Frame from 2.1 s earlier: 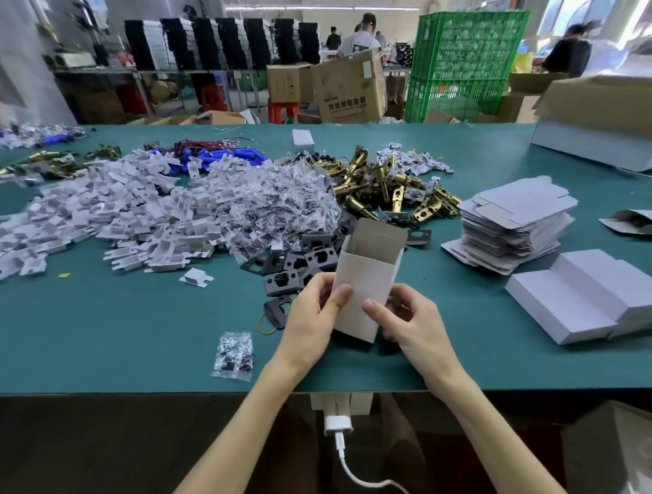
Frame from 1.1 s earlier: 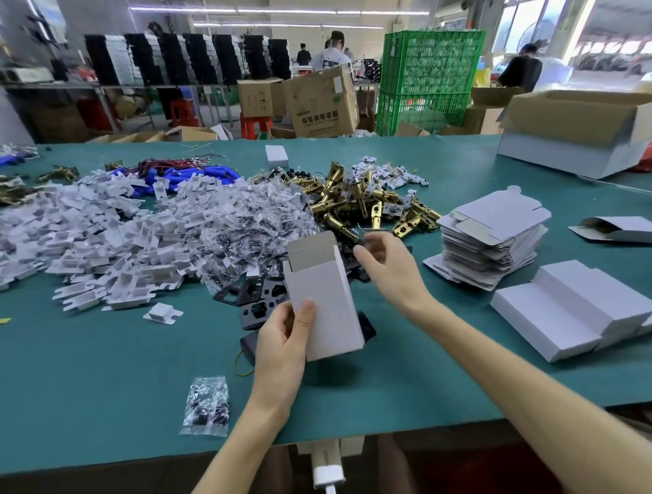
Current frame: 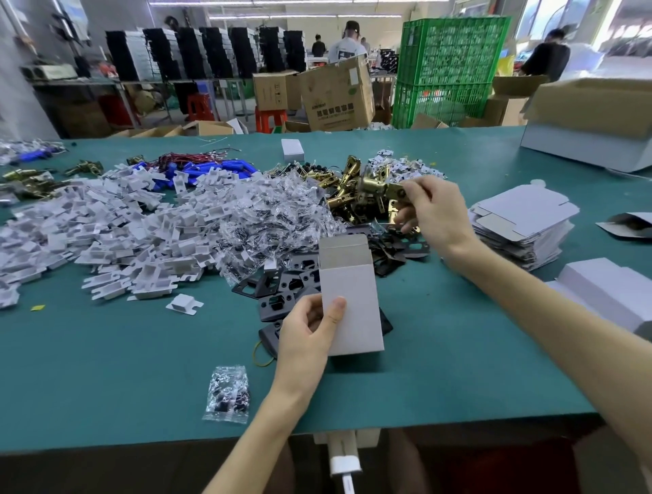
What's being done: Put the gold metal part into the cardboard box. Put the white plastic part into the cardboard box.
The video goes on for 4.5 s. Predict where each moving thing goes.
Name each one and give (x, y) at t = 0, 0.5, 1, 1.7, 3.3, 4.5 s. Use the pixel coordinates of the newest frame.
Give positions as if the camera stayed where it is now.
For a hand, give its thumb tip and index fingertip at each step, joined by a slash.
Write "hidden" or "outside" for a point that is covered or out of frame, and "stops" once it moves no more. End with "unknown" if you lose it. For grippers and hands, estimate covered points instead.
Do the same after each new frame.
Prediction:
small white cardboard box: (350, 299) (359, 305) (364, 309) (359, 319) (359, 316) (356, 313)
gold metal latch: (383, 189) (373, 249) (364, 268) hidden hidden hidden
left hand: (338, 299)/(338, 297) (346, 304)/(343, 296) (353, 310)/(347, 298) (360, 316)/(345, 301) (345, 316)/(339, 305) (356, 311)/(342, 302)
right hand: (411, 185)/(401, 194) (378, 213)/(364, 220) (351, 245)/(348, 248) (345, 270)/(333, 274) (272, 238)/(268, 239) (308, 245)/(294, 245)

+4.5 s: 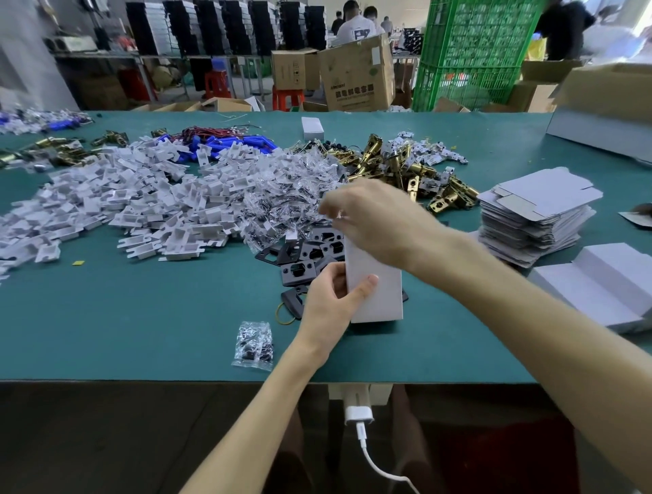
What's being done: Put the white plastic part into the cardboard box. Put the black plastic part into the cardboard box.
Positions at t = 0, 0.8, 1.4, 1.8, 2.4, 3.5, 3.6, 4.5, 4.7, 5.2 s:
small white cardboard box: (375, 280) (374, 261) (374, 261) (374, 259) (376, 277) hidden hidden (376, 276) stops
black plastic plate: (297, 272) hidden hidden (283, 261) (370, 234) hidden hidden hidden hidden hidden
small clear bag of screws: (254, 345) (254, 345) (254, 345) (254, 345) (254, 345) (243, 345) (246, 346) (384, 233) hidden hidden
left hand: (376, 277)/(362, 270) (374, 283)/(364, 288) (372, 280)/(364, 283) (361, 283)/(362, 278) (376, 277)/(364, 269) unknown
right hand: (335, 211)/(321, 212) (299, 270)/(292, 270) (291, 280)/(292, 274) (299, 246)/(287, 237) (383, 221)/(359, 229) (246, 363)/(252, 324) (251, 362)/(257, 325) (382, 222)/(371, 219) (371, 233)/(369, 236) (357, 240)/(385, 243)

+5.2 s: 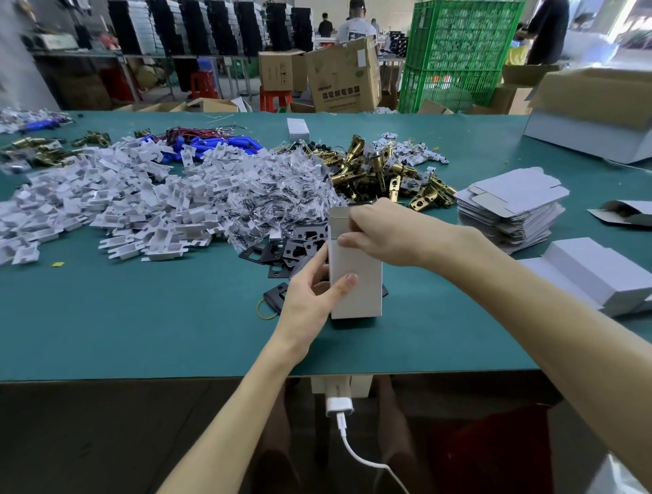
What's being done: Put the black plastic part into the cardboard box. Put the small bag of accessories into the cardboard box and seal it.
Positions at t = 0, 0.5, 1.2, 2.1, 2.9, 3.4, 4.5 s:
small white cardboard box: (357, 273) (356, 272) (359, 291) (356, 311) (356, 316) (356, 322) (348, 302)
left hand: (356, 273)/(341, 236) (350, 270)/(324, 224) (350, 270)/(343, 246) (344, 276)/(351, 271) (341, 275)/(352, 262) (339, 258)/(349, 280) (314, 264)/(308, 278)
right hand: (336, 237)/(363, 240) (349, 238)/(354, 244) (374, 263)/(369, 248) (370, 271)/(363, 279) (367, 272)/(359, 270) (359, 274)/(361, 272) (353, 287)/(346, 267)

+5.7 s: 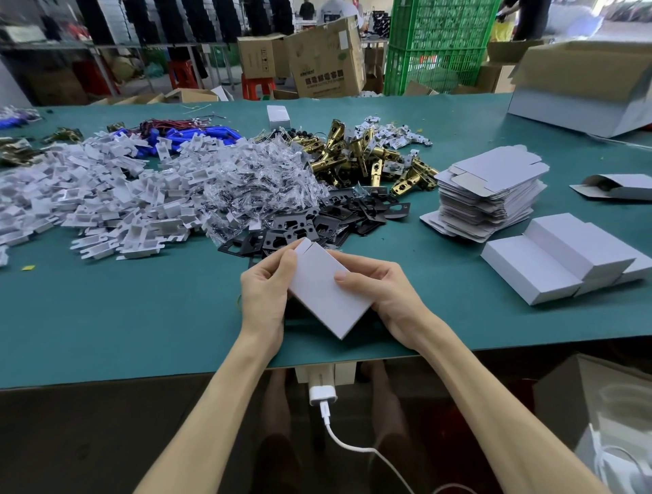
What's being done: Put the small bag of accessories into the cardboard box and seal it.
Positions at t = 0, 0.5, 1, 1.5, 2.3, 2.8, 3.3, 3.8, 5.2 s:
small white cardboard box: (329, 288) (332, 297) (333, 297) (337, 298) (338, 294) (338, 293) (334, 295) (332, 296) (345, 287)
left hand: (292, 254)/(303, 245) (300, 254)/(306, 246) (301, 251)/(318, 246) (317, 261)/(322, 241) (309, 256)/(315, 246) (304, 263)/(313, 244) (298, 267)/(319, 246) (296, 263)/(317, 244) (318, 265)/(325, 248)
right hand: (335, 275)/(323, 252) (338, 271)/(325, 259) (337, 271)/(325, 261) (340, 270)/(328, 260) (346, 267)/(335, 261) (347, 266)/(336, 259) (342, 270)/(331, 261) (341, 270)/(329, 263) (350, 261)/(343, 256)

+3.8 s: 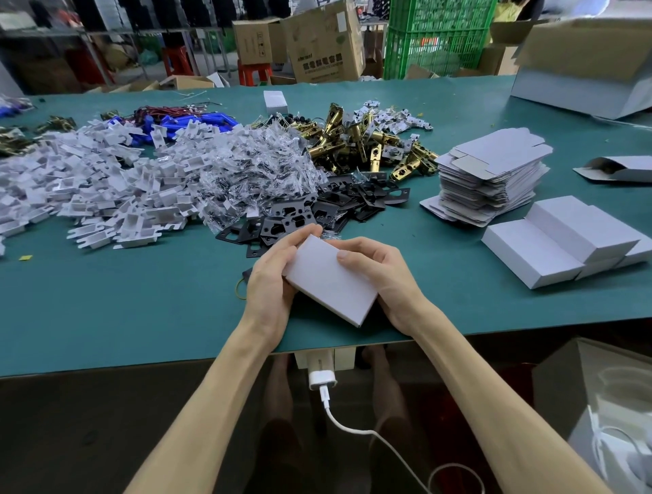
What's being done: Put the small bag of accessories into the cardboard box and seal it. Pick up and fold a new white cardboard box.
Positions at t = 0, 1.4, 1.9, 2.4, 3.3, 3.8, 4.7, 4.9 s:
small white cardboard box: (330, 280) (343, 272) (344, 273) (345, 275) (541, 226) (557, 223) (546, 231) (546, 231)
flat white cardboard box blank: (499, 151) (499, 151) (499, 151) (499, 151) (499, 151) (499, 151) (423, 153) (336, 209)
left hand: (294, 249)/(315, 230) (317, 250)/(323, 233) (313, 253)/(321, 237) (319, 252)/(330, 241) (323, 260)/(341, 255) (322, 261)/(340, 255) (320, 256)/(339, 250) (293, 235)/(326, 238)
right hand: (340, 256)/(327, 248) (348, 246)/(341, 242) (348, 246)/(340, 242) (322, 295)/(348, 237) (496, 235)/(494, 208) (504, 231)/(510, 199) (440, 169)/(418, 156) (383, 234)/(353, 205)

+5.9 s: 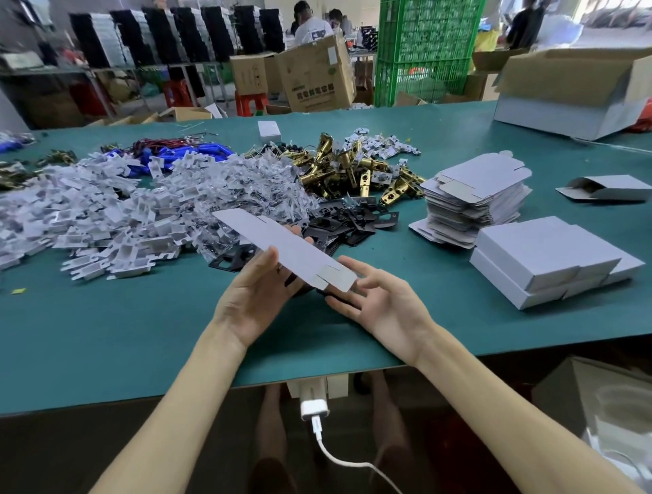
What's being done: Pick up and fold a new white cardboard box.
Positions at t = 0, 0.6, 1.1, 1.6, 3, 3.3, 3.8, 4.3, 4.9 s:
flat white cardboard box blank: (286, 250) (298, 258) (301, 260) (288, 258) (296, 266) (311, 272) (318, 288) (323, 295) (338, 281)
left hand: (287, 251)/(301, 233) (320, 288)/(322, 237) (319, 284)/(317, 241) (322, 292)/(316, 231) (293, 256)/(303, 250) (308, 264)/(313, 259) (307, 263)/(317, 272) (308, 264)/(321, 272) (318, 271)/(328, 281)
right hand: (353, 285)/(334, 264) (339, 291)/(333, 267) (342, 280)/(329, 268) (335, 288)/(329, 271) (330, 289)/(324, 272) (338, 277)/(329, 287) (343, 270)/(349, 308) (345, 261)/(356, 304) (366, 259)/(359, 290)

